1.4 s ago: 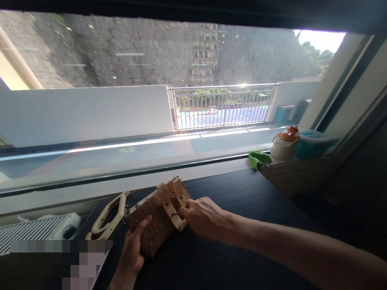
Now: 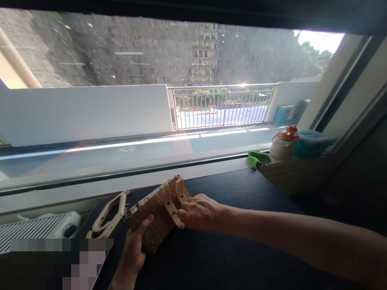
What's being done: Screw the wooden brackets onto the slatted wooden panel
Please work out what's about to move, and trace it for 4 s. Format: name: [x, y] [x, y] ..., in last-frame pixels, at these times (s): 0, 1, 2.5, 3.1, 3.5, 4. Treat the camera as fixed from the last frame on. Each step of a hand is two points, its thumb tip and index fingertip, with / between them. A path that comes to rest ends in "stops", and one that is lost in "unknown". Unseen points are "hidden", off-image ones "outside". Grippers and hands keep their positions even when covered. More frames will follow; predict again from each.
black-handled screwdriver: hidden [188, 215] [188, 212] [179, 214] [186, 213] [180, 212]
right hand: [183, 219]/[183, 220] [187, 217]/[185, 215] [185, 216]/[179, 214] [184, 218]/[181, 221] [184, 215]/[181, 216] [183, 216]/[181, 215]

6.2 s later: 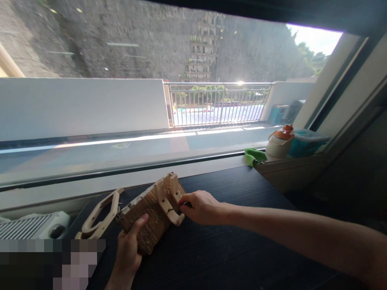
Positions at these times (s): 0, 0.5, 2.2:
black-handled screwdriver: [183, 205] [175, 209] [171, 210]
right hand: [181, 207]/[179, 207] [181, 213]/[177, 213] [179, 218]/[178, 224]

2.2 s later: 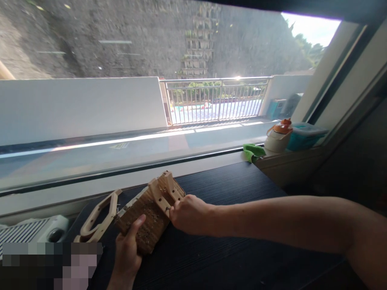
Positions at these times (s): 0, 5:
slatted wooden panel with two brackets: [150, 213] [152, 228]
left hand: [144, 216]/[141, 209] [137, 228]/[133, 221]

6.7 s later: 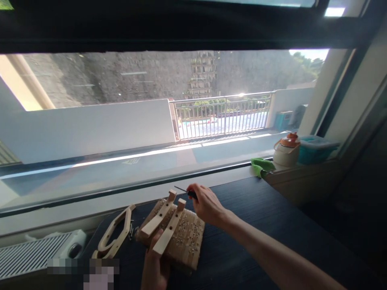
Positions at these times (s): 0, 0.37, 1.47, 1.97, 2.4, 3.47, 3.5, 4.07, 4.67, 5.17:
slatted wooden panel with two brackets: [172, 238] [177, 233] [196, 239] [196, 238] [194, 239] [193, 239] [193, 239] [193, 238] stops
black-handled screwdriver: [189, 193] [187, 194] [207, 198] [208, 215] [192, 215] hidden hidden [181, 216] [183, 211] [184, 208]
right hand: [194, 200]/[187, 192] [178, 204]/[185, 197] [209, 205]/[201, 199] [211, 217]/[201, 218] [196, 215]/[192, 219] [184, 213]/[183, 214] [184, 214]/[183, 213] [186, 216]/[183, 217] [185, 210]/[183, 209] [182, 210]/[184, 207]

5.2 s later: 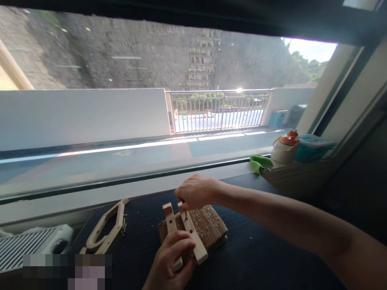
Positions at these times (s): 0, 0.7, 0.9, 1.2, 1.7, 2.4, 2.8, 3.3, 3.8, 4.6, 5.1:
slatted wooden panel with two brackets: [193, 233] [193, 235] [192, 234] [194, 235] [193, 231] [192, 235] [167, 259] [174, 258] [178, 205] [175, 207] [175, 209]
black-handled screwdriver: [184, 205] [183, 208] [184, 205] [187, 205] [185, 203] [198, 199] [208, 235] [211, 239] [203, 224] [201, 210] [198, 212]
left hand: [191, 258]/[197, 246] [195, 262]/[198, 247] [195, 261]/[198, 247] [195, 260]/[198, 246] [191, 256]/[197, 245] [177, 252]/[181, 240] [122, 239]/[127, 233] [166, 244]/[154, 240] [169, 208]/[157, 192] [166, 210]/[163, 203] [167, 212]/[162, 203]
right hand: [183, 207]/[184, 203] [185, 207]/[184, 214] [183, 206]/[185, 210] [186, 206]/[188, 206] [181, 206]/[184, 202] [194, 194]/[197, 197] [210, 229]/[206, 231] [216, 244]/[208, 237] [209, 228]/[202, 218] [205, 213]/[196, 206] [203, 214]/[194, 209]

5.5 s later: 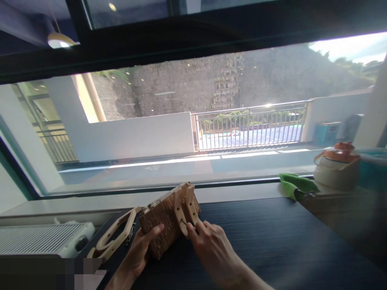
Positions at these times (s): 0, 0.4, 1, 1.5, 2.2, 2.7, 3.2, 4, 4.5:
black-handled screwdriver: [190, 227] [191, 230] [193, 232] [195, 230] [203, 230] [201, 225] [200, 229] stops
left hand: [165, 224]/[165, 213] [163, 231]/[165, 216] stops
right hand: [199, 237]/[187, 227] [197, 242]/[189, 234] [201, 241]/[192, 239] [202, 237]/[194, 237] [201, 236]/[199, 228] [200, 228]/[197, 228] [199, 232]/[195, 230] [206, 236]/[198, 230] [203, 236]/[197, 230]

